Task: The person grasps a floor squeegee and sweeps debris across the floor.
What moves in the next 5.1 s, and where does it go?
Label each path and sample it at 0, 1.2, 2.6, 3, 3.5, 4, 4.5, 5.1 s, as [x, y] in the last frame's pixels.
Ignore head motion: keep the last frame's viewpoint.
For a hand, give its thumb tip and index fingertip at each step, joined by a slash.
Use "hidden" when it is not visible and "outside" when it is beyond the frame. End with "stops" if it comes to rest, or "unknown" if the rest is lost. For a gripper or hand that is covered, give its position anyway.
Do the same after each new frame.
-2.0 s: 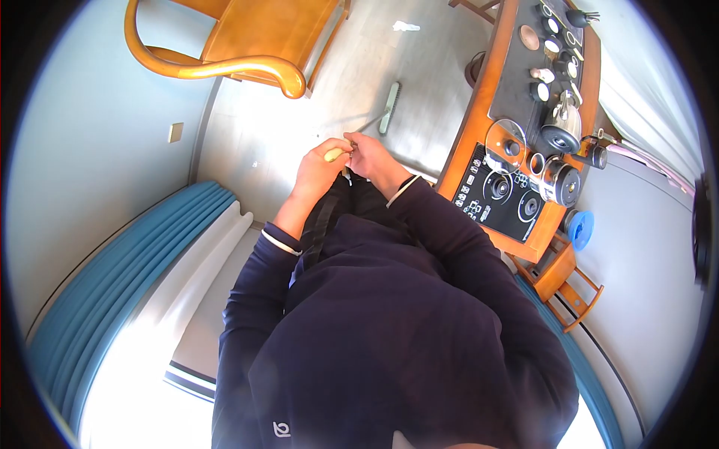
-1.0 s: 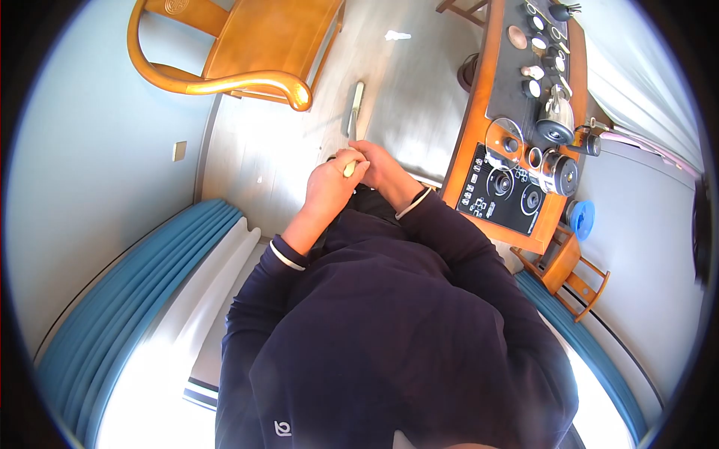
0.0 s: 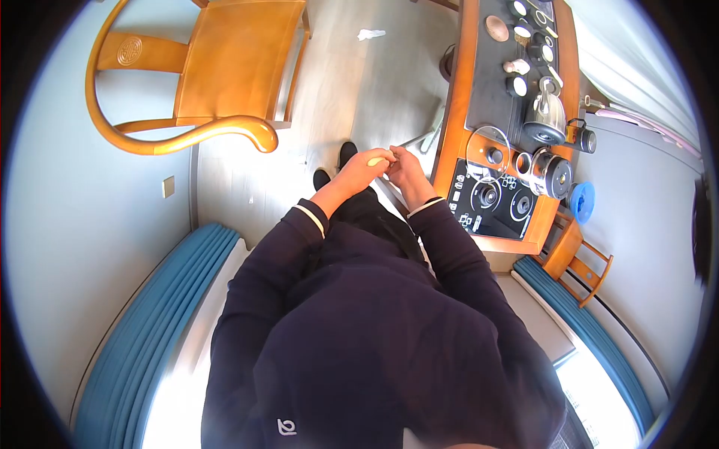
pale green long-handled squeegee broom: [413, 141] [395, 116] [353, 108] [364, 105] [420, 95] [436, 89] [420, 67] [391, 42]
left hand: [386, 164]/[394, 162] [372, 147]/[375, 141] [340, 151]/[342, 145] [378, 144]/[375, 141] [402, 127]/[406, 126] [414, 99]/[420, 100] [400, 78]/[406, 80] [370, 61]/[374, 58]
right hand: [391, 146]/[388, 149] [370, 127]/[366, 132] [332, 128]/[327, 135] [358, 122]/[349, 131] [399, 108]/[393, 114] [413, 94]/[408, 98] [401, 77]/[397, 81] [370, 58]/[366, 63]

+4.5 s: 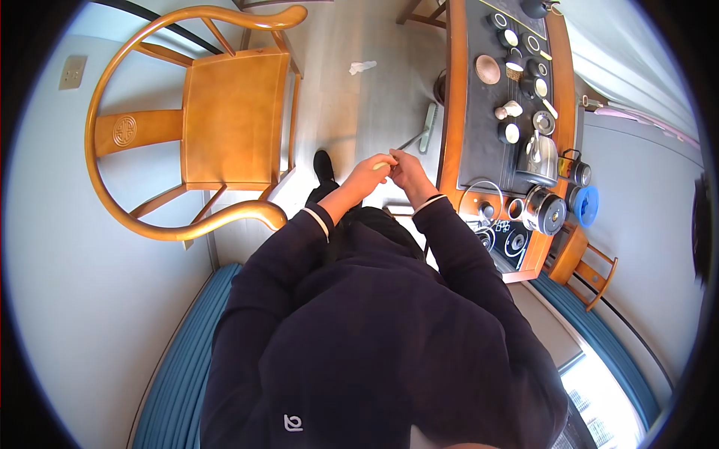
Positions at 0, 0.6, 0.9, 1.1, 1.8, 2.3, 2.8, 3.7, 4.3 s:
pale green long-handled squeegee broom: [409, 143] [378, 125] [362, 121] [354, 120] [326, 113] [354, 89] [417, 60] [407, 54] [378, 52]
left hand: [390, 169]/[395, 166] [359, 163]/[362, 156] [345, 162]/[347, 153] [337, 161]/[338, 152] [340, 154]/[337, 148] [364, 130]/[361, 126] [407, 82]/[410, 83] [397, 75]/[399, 74] [368, 78]/[371, 74]
right hand: [392, 149]/[389, 153] [360, 139]/[357, 145] [344, 137]/[340, 143] [336, 139]/[331, 145] [329, 134]/[323, 140] [358, 109]/[350, 118] [401, 74]/[399, 81] [389, 69]/[386, 75] [361, 70]/[360, 76]

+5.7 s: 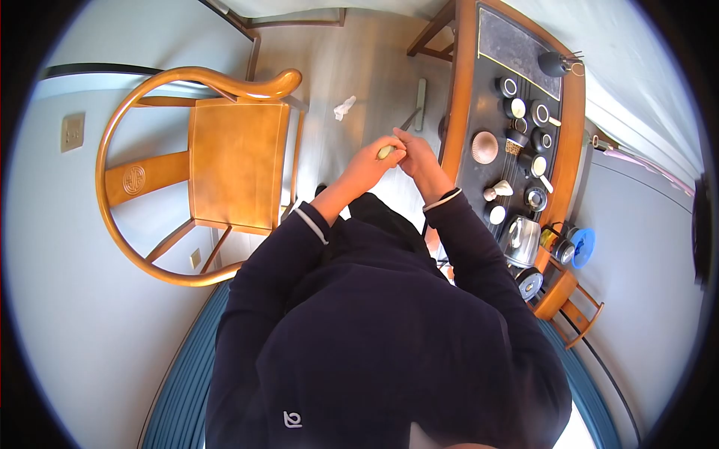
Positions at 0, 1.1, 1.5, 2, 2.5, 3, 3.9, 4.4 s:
pale green long-handled squeegee broom: [409, 120] [384, 99] [356, 94] [326, 92] [379, 74] [429, 51] [401, 57] [371, 67]
left hand: [401, 154]/[403, 151] [371, 134]/[374, 132] [347, 133]/[350, 130] [336, 135]/[338, 132] [373, 100]/[375, 99] [422, 58]/[423, 61] [390, 81]/[392, 79] [364, 116]/[367, 102]
right hand: [397, 128]/[393, 136] [369, 115]/[365, 121] [345, 115]/[341, 122] [333, 112]/[327, 120] [380, 88]/[374, 92] [421, 61]/[413, 64] [387, 74]/[384, 79] [361, 93]/[356, 102]

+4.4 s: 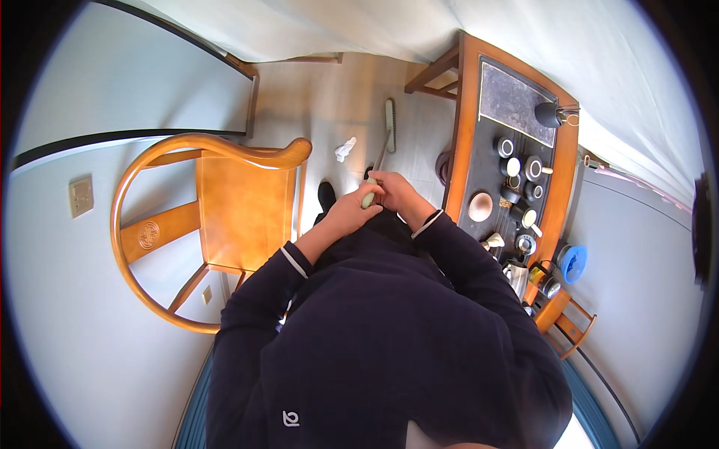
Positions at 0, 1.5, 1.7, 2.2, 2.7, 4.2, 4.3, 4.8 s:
pale green long-handled squeegee broom: [382, 150] [396, 133] [397, 137] [396, 158] [390, 170] [358, 137] [360, 141] [368, 163]
left hand: [378, 210]/[380, 194] [420, 199]/[422, 180] [421, 208]/[423, 190] [432, 232]/[439, 215] [435, 232]/[440, 217] [403, 205]/[403, 187] [408, 212]/[408, 195] [420, 235]/[420, 219]
right hand: [371, 171]/[366, 178] [402, 157]/[402, 165] [402, 164]/[402, 173] [412, 206]/[405, 188] [414, 213]/[406, 193] [375, 168]/[380, 175] [380, 174]/[383, 180] [401, 208]/[394, 198]

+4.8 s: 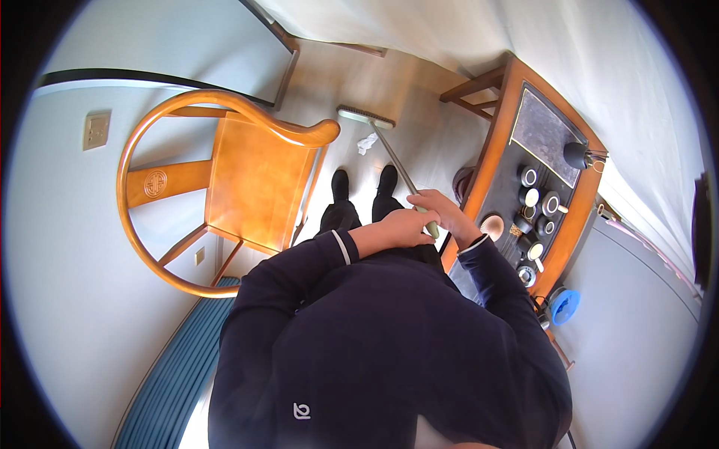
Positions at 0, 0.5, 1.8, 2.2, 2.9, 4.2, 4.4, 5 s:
pale green long-handled squeegee broom: [394, 159] [380, 132] [359, 104] [378, 133] [372, 128] [376, 121] [387, 136] [376, 199]
left hand: [430, 243]/[433, 227] [425, 211]/[427, 193] [408, 170]/[411, 152] [428, 216]/[435, 197] [429, 206]/[435, 188] [431, 182]/[441, 154] [431, 211]/[446, 187] [390, 280]/[412, 270]
right hand: [417, 212]/[412, 200] [400, 173]/[404, 176] [383, 139]/[388, 144] [407, 178]/[411, 184] [403, 166]/[405, 173] [411, 151]/[417, 153] [419, 176]/[422, 180] [392, 256]/[396, 251]

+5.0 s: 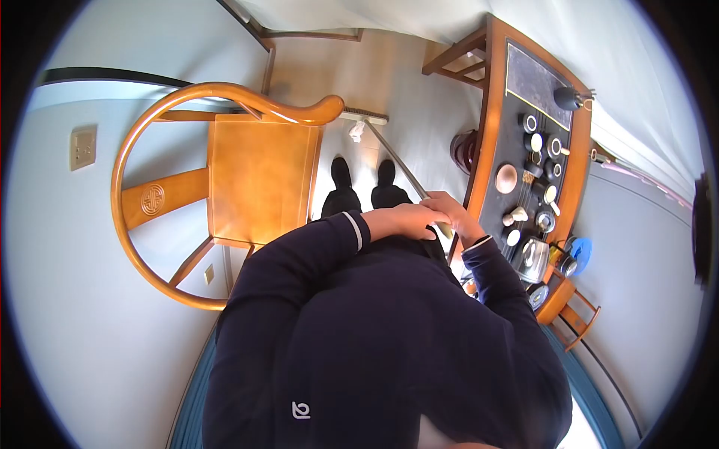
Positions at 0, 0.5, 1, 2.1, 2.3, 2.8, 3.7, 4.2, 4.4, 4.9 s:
pale green long-handled squeegee broom: [398, 161] [427, 196] [432, 239] [380, 316] [371, 328] [382, 333] [408, 272] [393, 300] [390, 310] [383, 331]
crumpled white tissue: [357, 130] [357, 130] [357, 130] [357, 130] [357, 130] [357, 130] [357, 130] [352, 254] [347, 258] [347, 258]
left hand: [431, 239]/[450, 224] [440, 269]/[446, 256] [433, 300]/[436, 293] [383, 364]/[380, 361] [381, 374]/[378, 372] [400, 370]/[400, 368] [411, 321]/[413, 314] [405, 346]/[405, 340] [403, 356]/[405, 348] [406, 375]/[407, 367]
right hand: [424, 217]/[426, 212] [429, 230]/[430, 230] [426, 259]/[423, 262] [375, 320]/[373, 321] [369, 328]/[367, 329] [386, 325]/[384, 328] [402, 278]/[400, 280] [393, 308]/[393, 310] [392, 320]/[393, 322] [392, 339]/[392, 339]

